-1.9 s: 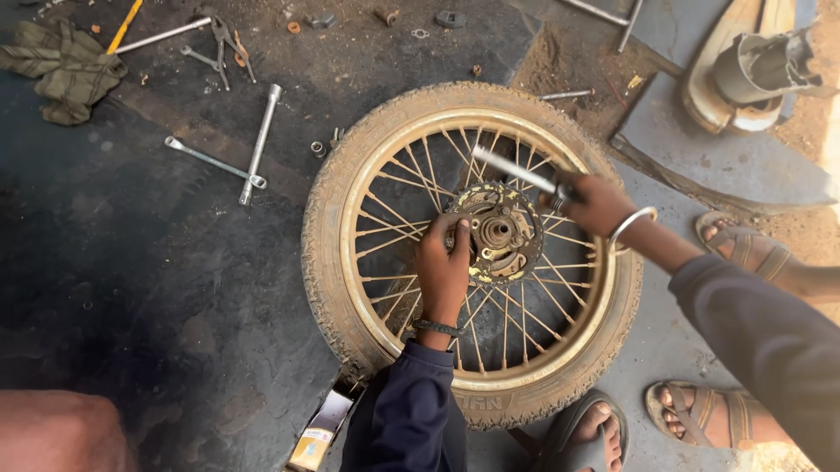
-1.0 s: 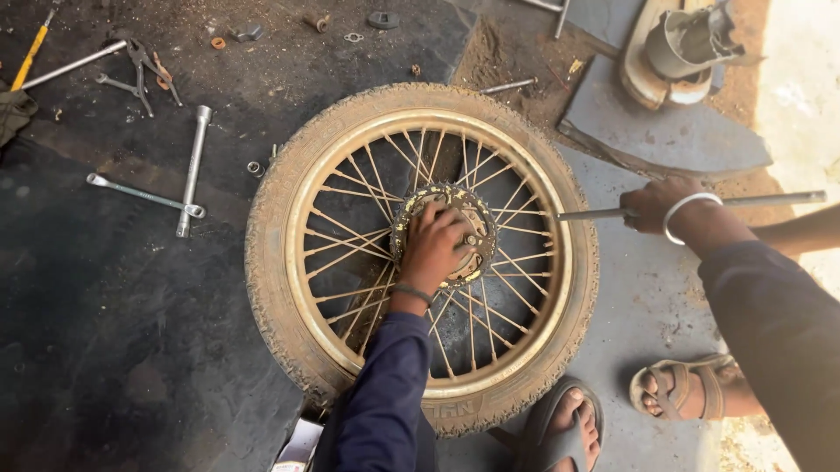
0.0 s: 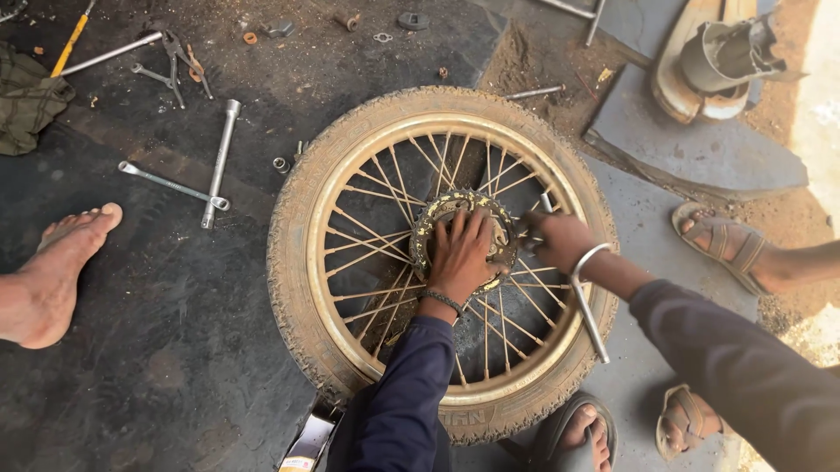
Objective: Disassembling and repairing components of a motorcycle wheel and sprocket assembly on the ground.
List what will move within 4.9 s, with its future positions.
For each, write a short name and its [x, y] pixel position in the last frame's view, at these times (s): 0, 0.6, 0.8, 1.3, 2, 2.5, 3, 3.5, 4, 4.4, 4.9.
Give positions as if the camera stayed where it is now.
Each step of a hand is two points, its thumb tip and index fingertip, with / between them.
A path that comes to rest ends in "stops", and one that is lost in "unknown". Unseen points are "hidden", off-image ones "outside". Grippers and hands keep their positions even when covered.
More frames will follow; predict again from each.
left hand: [505, 267]/[490, 218] [466, 276]/[457, 232] [464, 274]/[457, 252] [460, 273]/[451, 253] [461, 274]/[452, 252] [461, 273]/[452, 255] [461, 272]/[454, 257] [461, 271]/[454, 257] [461, 259]/[455, 250] [468, 220]/[470, 207] [477, 227]/[476, 211]
right hand: [532, 248]/[525, 229] [493, 269]/[501, 237] [497, 261]/[496, 254] [502, 261]/[486, 240] [497, 262]/[504, 241] [500, 261]/[501, 240] [489, 229]/[493, 223] [513, 253]/[496, 226] [500, 255]/[491, 230] [503, 262]/[493, 250] [494, 260]/[495, 242]

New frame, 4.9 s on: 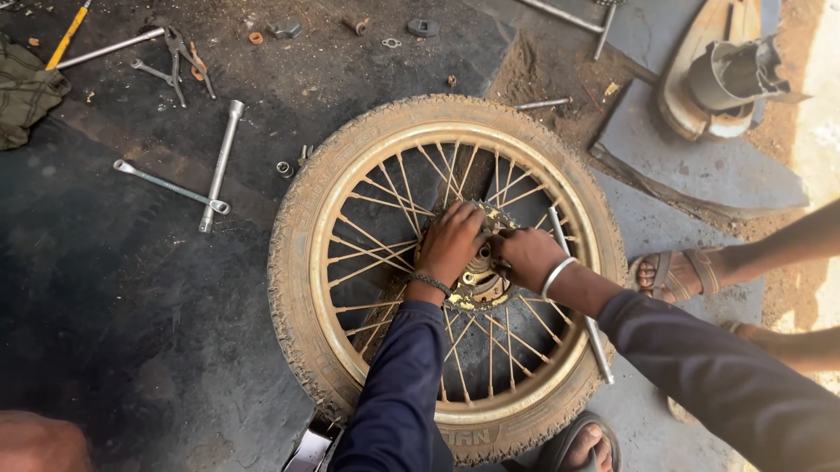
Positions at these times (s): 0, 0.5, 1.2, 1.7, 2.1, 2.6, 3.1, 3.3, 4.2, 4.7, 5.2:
left hand: [483, 236]/[483, 220] [485, 233]/[476, 222] [473, 227]/[482, 209] [476, 230]/[481, 212] [475, 233]/[490, 223] [463, 227]/[472, 231] [463, 225]/[476, 213] [464, 228]/[474, 228] [468, 228]/[480, 216] [464, 228]/[477, 225] [462, 225]/[480, 202]
right hand: [500, 271]/[501, 252] [520, 265]/[496, 248] [489, 238]/[502, 229] [504, 233]/[488, 221] [507, 228]/[505, 217] [506, 228]/[503, 221] [500, 228]/[502, 223] [488, 225]/[503, 223] [514, 228]/[515, 220] [502, 221]/[503, 216] [503, 235]/[488, 219]

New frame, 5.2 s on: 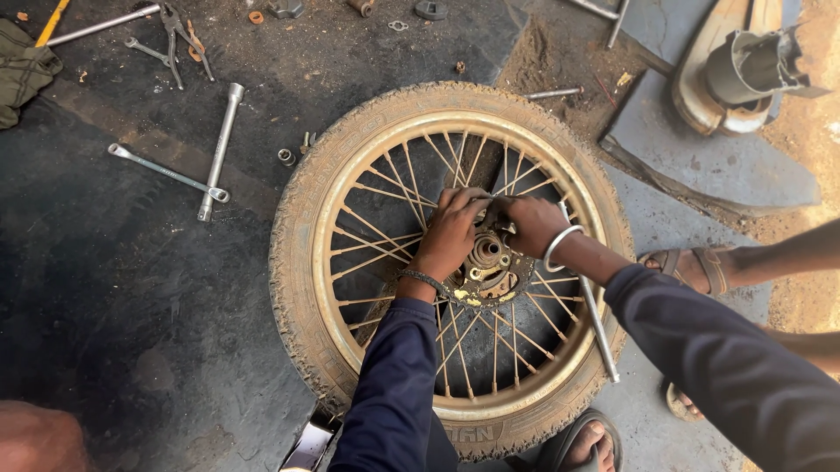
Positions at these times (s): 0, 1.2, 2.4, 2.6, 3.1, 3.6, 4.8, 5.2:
bunch of sprocket bolts: hidden hidden hidden hidden hidden hidden [543, 248] [564, 235]
left hand: [470, 224]/[489, 200] [472, 227]/[484, 210] [451, 209]/[448, 194] [450, 209]/[443, 211] [454, 201]/[446, 211] [450, 204]/[445, 212] [443, 199]/[439, 213] [441, 197]/[437, 214]
right hand: [512, 235]/[496, 218] [510, 230]/[499, 216] [508, 239]/[504, 216] [505, 237]/[519, 226] [505, 239]/[498, 211] [501, 240]/[502, 212] [545, 248]/[536, 244] [558, 231]/[550, 228]

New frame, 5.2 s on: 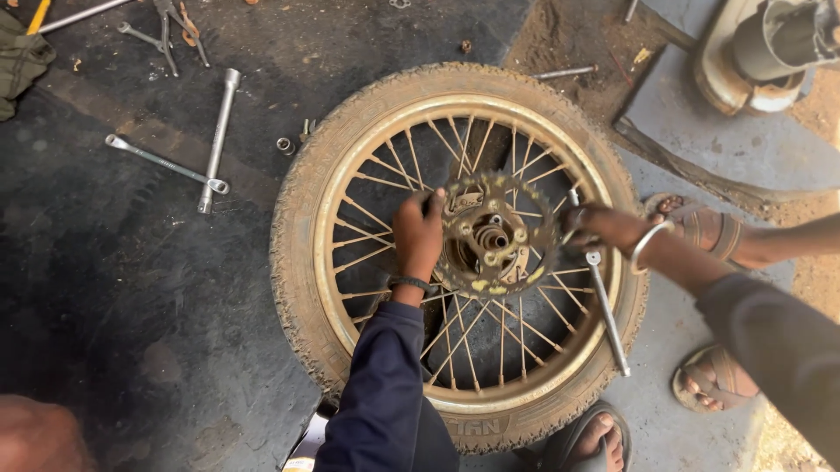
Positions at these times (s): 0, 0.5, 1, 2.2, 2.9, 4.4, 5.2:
toothed rear sprocket: [493, 233] [476, 196] [342, 106] [353, 47] stops
bunch of sprocket bolts: [572, 227] [549, 191] [542, 177] [308, 113] [305, 125] stops
left hand: [443, 191]/[440, 208] [412, 179]/[420, 195] [301, 103]/[304, 116] [339, 257]/[304, 225] [331, 269]/[290, 228] [342, 291]/[305, 256] [341, 288]/[306, 258]
right hand: [566, 222]/[558, 219] [551, 167]/[539, 173] [548, 154]/[534, 160] [316, 110]/[301, 104] [449, 140]/[444, 117] [556, 242]/[549, 207] [565, 296]/[569, 264]

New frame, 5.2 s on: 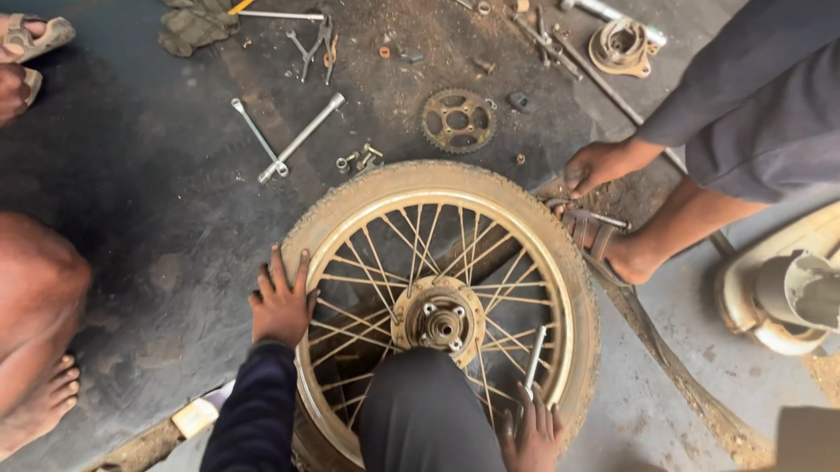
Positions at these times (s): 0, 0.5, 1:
left hand: [316, 292]/[303, 252] [316, 436]/[334, 385] [322, 346]/[329, 330]

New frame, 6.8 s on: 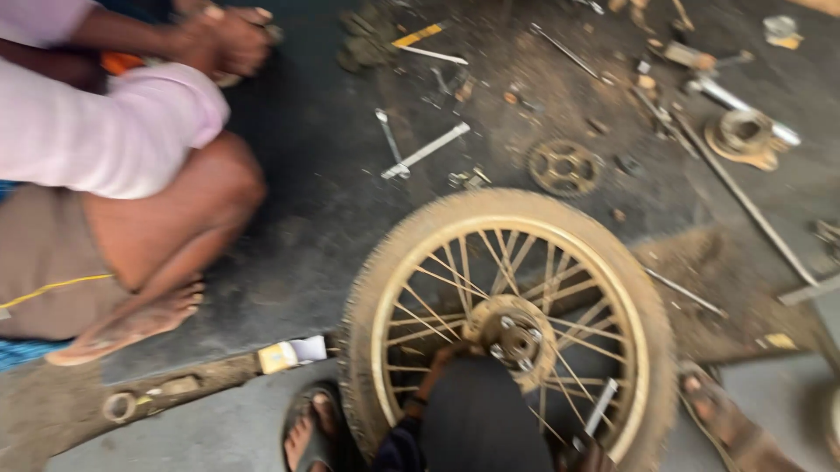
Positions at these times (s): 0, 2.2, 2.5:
left hand: [509, 431]/[513, 425] [451, 419]/[441, 397] [414, 439]/[420, 420]

